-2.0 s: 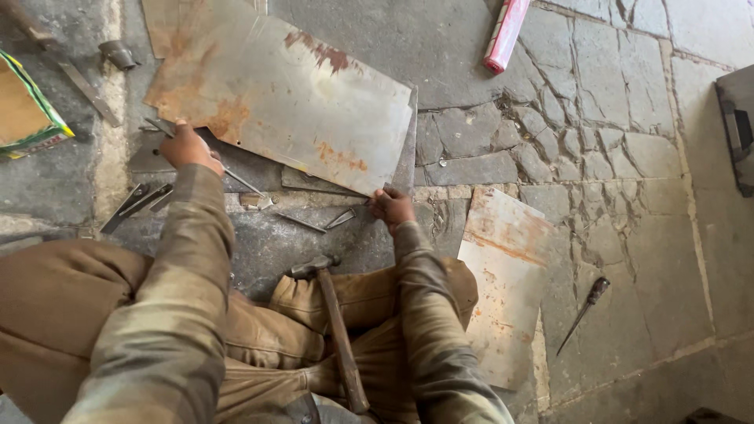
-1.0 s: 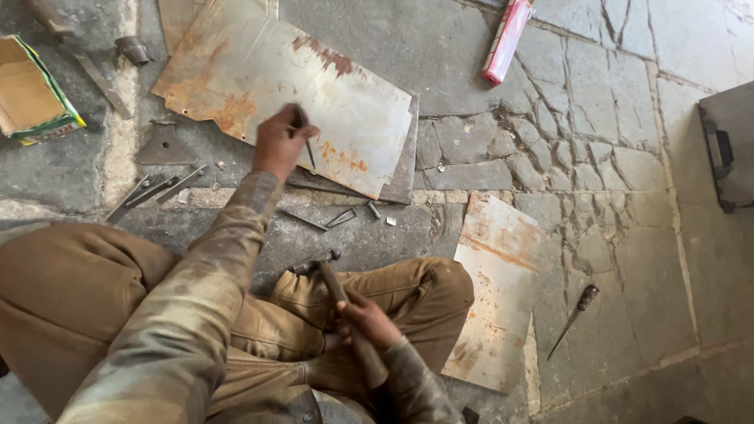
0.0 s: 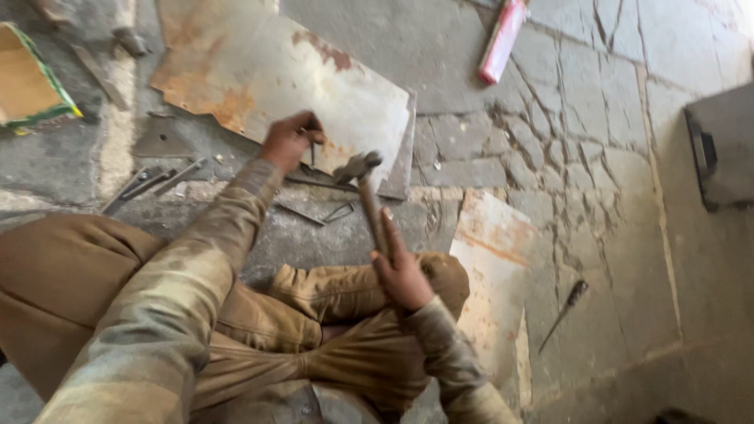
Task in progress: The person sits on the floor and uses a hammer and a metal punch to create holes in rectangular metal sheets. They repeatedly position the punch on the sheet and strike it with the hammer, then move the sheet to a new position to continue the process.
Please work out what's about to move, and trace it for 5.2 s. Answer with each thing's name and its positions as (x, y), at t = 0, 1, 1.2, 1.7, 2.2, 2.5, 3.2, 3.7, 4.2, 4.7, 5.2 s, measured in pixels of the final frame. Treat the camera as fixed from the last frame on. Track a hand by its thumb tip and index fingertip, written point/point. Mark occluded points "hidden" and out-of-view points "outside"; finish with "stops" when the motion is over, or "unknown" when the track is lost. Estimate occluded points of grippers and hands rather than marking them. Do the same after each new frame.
large rusty metal sheet: (284, 92) (285, 65) (283, 64) (283, 60) (283, 60) (283, 60) (283, 60) (286, 54) (336, 61) (336, 83) (340, 84)
ball-peen hammer: (376, 221) (336, 319) (336, 319) (336, 319) (354, 289) (519, 184) (381, 209) (324, 316) stops
slim metal punch: (312, 141) (235, 140) (263, 105) (286, 126) (320, 139) (341, 135) (309, 136) (266, 164) (226, 98) (263, 143) (265, 112)
left hand: (323, 143)/(325, 142) (219, 96)/(221, 95) (261, 95)/(261, 88) (287, 112)/(282, 108) (330, 129)/(334, 136) (344, 146)/(344, 143) (324, 135)/(329, 137) (287, 134)/(281, 139) (257, 106)/(248, 109) (276, 153)/(266, 153) (272, 120)/(268, 123)
right hand: (374, 254)/(387, 213) (324, 175)/(326, 179) (322, 177)/(324, 181) (334, 199)/(335, 212) (341, 288)/(343, 269) (429, 234)/(448, 207) (376, 252)/(390, 206) (388, 205)/(386, 192) (357, 164)/(353, 162) (355, 175)/(350, 180) (348, 197)/(346, 197)

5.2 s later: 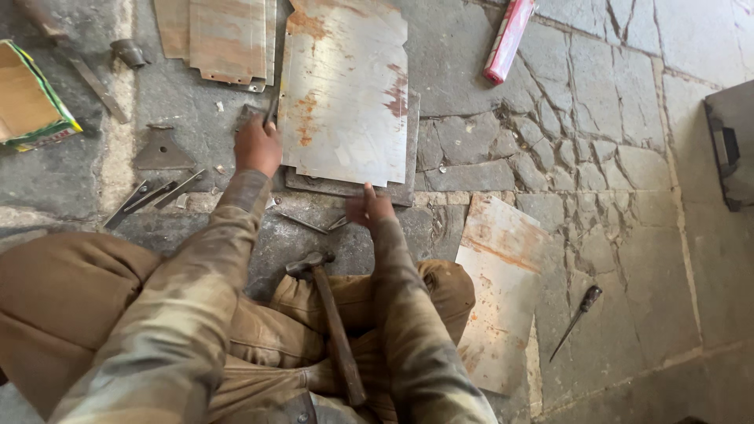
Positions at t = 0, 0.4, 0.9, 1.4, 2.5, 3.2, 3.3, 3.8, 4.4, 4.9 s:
large rusty metal sheet: (344, 87) (340, 86) (340, 86) (340, 86) (307, 85) stops
ball-peen hammer: (333, 322) (332, 317) (390, 237) (453, 162) (347, 318) (347, 318) (347, 318) (341, 309) (403, 186) (389, 201)
slim metal punch: (270, 118) (287, 138) (336, 138) (342, 143) (200, 127) (252, 116) (271, 136) (293, 131) (343, 146) (315, 139)
left hand: (277, 125)/(273, 129) (287, 123)/(280, 120) (343, 148)/(341, 144) (346, 155)/(342, 147) (219, 127)/(209, 132) (248, 103)/(247, 101) (265, 115)/(261, 112) (300, 116)/(297, 110) (349, 162)/(346, 153) (324, 146)/(333, 146)
right hand: (355, 200)/(353, 199) (325, 317)/(337, 280) (387, 287)/(409, 241) (421, 225)/(450, 179) (345, 187)/(342, 188) (332, 186)/(328, 192) (342, 202)/(336, 211) (339, 307)/(333, 297) (401, 233)/(411, 188) (388, 245)/(407, 195)

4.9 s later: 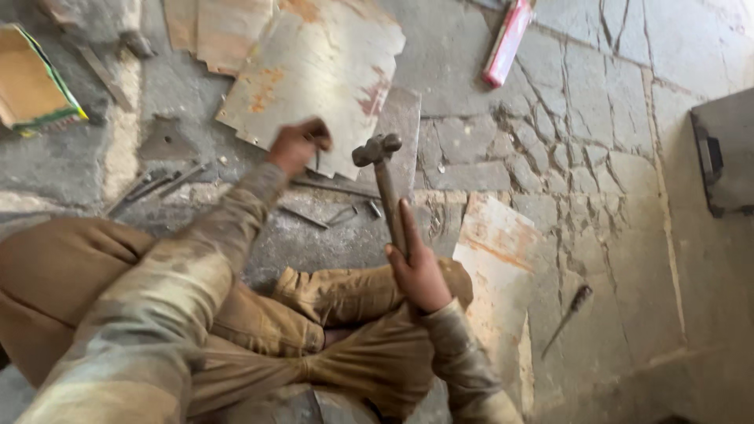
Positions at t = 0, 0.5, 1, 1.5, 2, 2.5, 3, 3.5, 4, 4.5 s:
large rusty metal sheet: (313, 85) (317, 91) (331, 91) (383, 133) (386, 129) (384, 133) (384, 133) (384, 133) (384, 133) (366, 126)
ball-peen hammer: (390, 206) (336, 322) (336, 322) (336, 322) (336, 322) (339, 316) (383, 244) (438, 163) (352, 296) (329, 334)
slim metal punch: (318, 144) (280, 215) (257, 171) (289, 161) (288, 147) (291, 140) (338, 149) (336, 151) (318, 149) (254, 160)
left hand: (327, 151)/(336, 151) (282, 160)/(275, 170) (271, 144)/(265, 147) (303, 170)/(299, 169) (300, 152)/(295, 158) (290, 125)/(283, 124) (343, 153)/(345, 151) (341, 162)/(340, 155) (326, 140)/(328, 142) (266, 126)/(251, 129)
right hand: (388, 248)/(407, 201) (376, 230)/(371, 233) (360, 148)/(360, 146) (354, 185)/(349, 188) (364, 198)/(359, 204) (337, 308)/(339, 282) (382, 284)/(397, 243) (414, 222)/(459, 175) (346, 303)/(353, 267) (380, 215)/(373, 211)

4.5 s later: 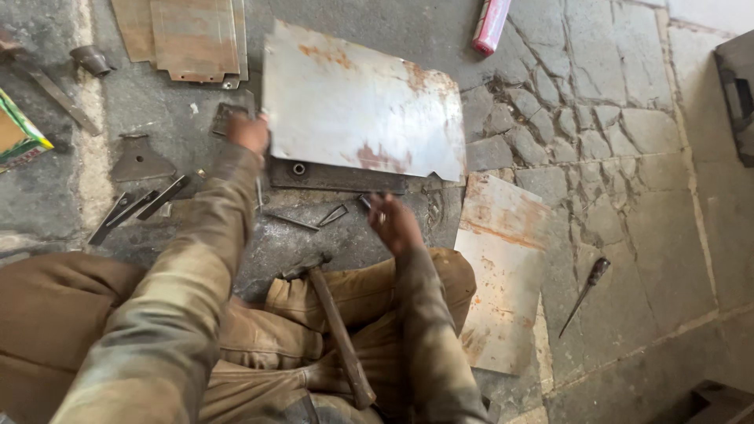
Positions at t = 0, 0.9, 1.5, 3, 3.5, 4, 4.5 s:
large rusty metal sheet: (365, 106) (324, 107) (325, 109) (325, 109) (266, 88) (250, 83) (261, 93)
ball-peen hammer: (337, 327) (337, 327) (345, 315) (348, 309) (337, 316) stops
slim metal punch: (254, 153) (183, 122) (281, 133) (258, 149) (217, 166) (207, 171) (205, 172)
left hand: (262, 116)/(249, 121) (192, 109)/(184, 120) (277, 118)/(273, 116) (270, 139)/(266, 143) (198, 126)/(194, 129) (185, 139)/(183, 147) (176, 133)/(179, 141)
right hand: (387, 199)/(380, 196) (381, 185)/(371, 182) (341, 314)/(341, 286) (349, 296)/(345, 288) (387, 180)/(377, 178) (376, 163)/(373, 164) (371, 177)/(370, 180)

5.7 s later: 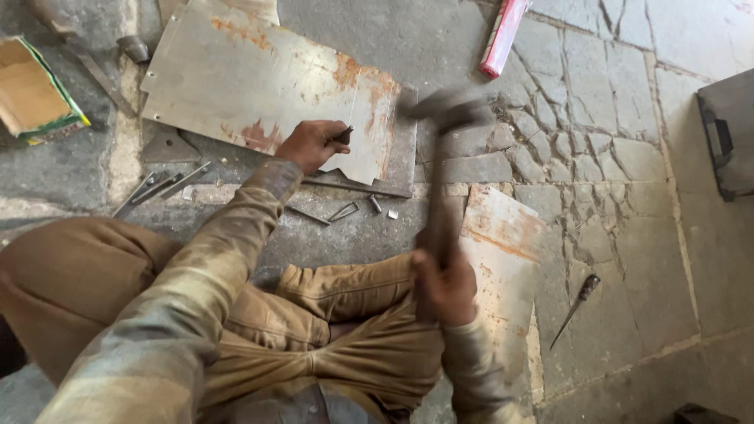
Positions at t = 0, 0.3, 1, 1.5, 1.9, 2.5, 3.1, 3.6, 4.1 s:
large rusty metal sheet: (273, 94) (273, 94) (273, 94) (264, 73) (277, 69) stops
ball-peen hammer: (436, 194) (398, 170) (351, 297) (342, 312) (342, 312) (342, 312) (350, 303) (418, 215) (449, 155)
slim metal punch: (342, 134) (343, 138) (251, 110) (246, 148) (240, 142) (285, 122) (299, 128) (346, 124) (348, 138)
left hand: (349, 149)/(347, 139) (350, 154)/(346, 144) (264, 105)/(267, 114) (246, 121)/(244, 123) (245, 109)/(243, 117) (289, 105)/(284, 103) (302, 114)/(297, 111) (354, 137)/(357, 133) (353, 153)/(351, 146)
right hand: (420, 254)/(435, 222) (404, 221)/(424, 171) (365, 293)/(360, 284) (376, 168)/(375, 170) (351, 170)/(354, 173) (368, 246)/(363, 239) (346, 295)/(339, 289) (405, 256)/(431, 211) (425, 207)/(467, 165)

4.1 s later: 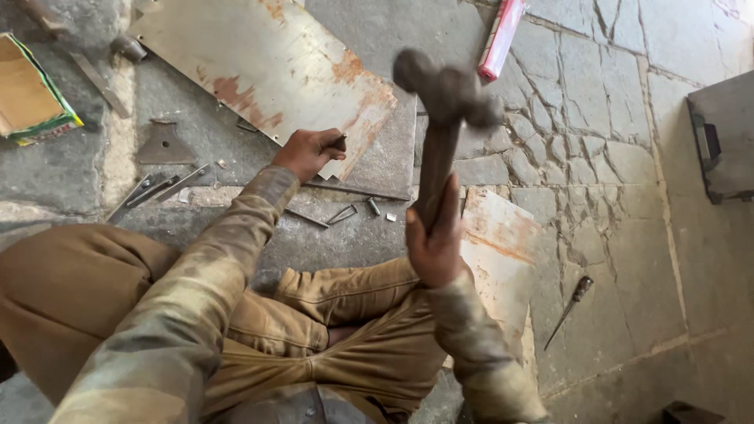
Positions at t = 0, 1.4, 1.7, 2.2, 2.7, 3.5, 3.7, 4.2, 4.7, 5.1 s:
ball-peen hammer: (437, 159) (356, 330) (356, 330) (356, 330) (356, 330) (356, 330) (352, 321) (357, 321) (471, 209) (443, 182)
slim metal punch: (337, 141) hidden (239, 143) (259, 149) (280, 156) (264, 115) (289, 138) (294, 143) (339, 146) (334, 151)
metal sheet with rust stripe: (497, 283) (476, 306) (495, 306) (432, 160) (377, 125) stops
left hand: (342, 156)/(340, 149) (287, 141)/(270, 139) (264, 135)/(253, 131) (376, 226)/(388, 219) (292, 158)/(284, 157) (271, 127)/(272, 127) (286, 123)/(282, 122) (297, 129)/(295, 128) (342, 158)/(344, 153) (337, 161)/(338, 158)
right hand: (414, 209)/(455, 168) (460, 405)/(452, 399) (520, 397)/(508, 380) (393, 116)/(385, 98) (374, 185)/(375, 170) (349, 296)/(348, 270) (344, 312)/(349, 283) (353, 318)/(340, 308) (427, 262)/(477, 221) (403, 229)/(435, 183)

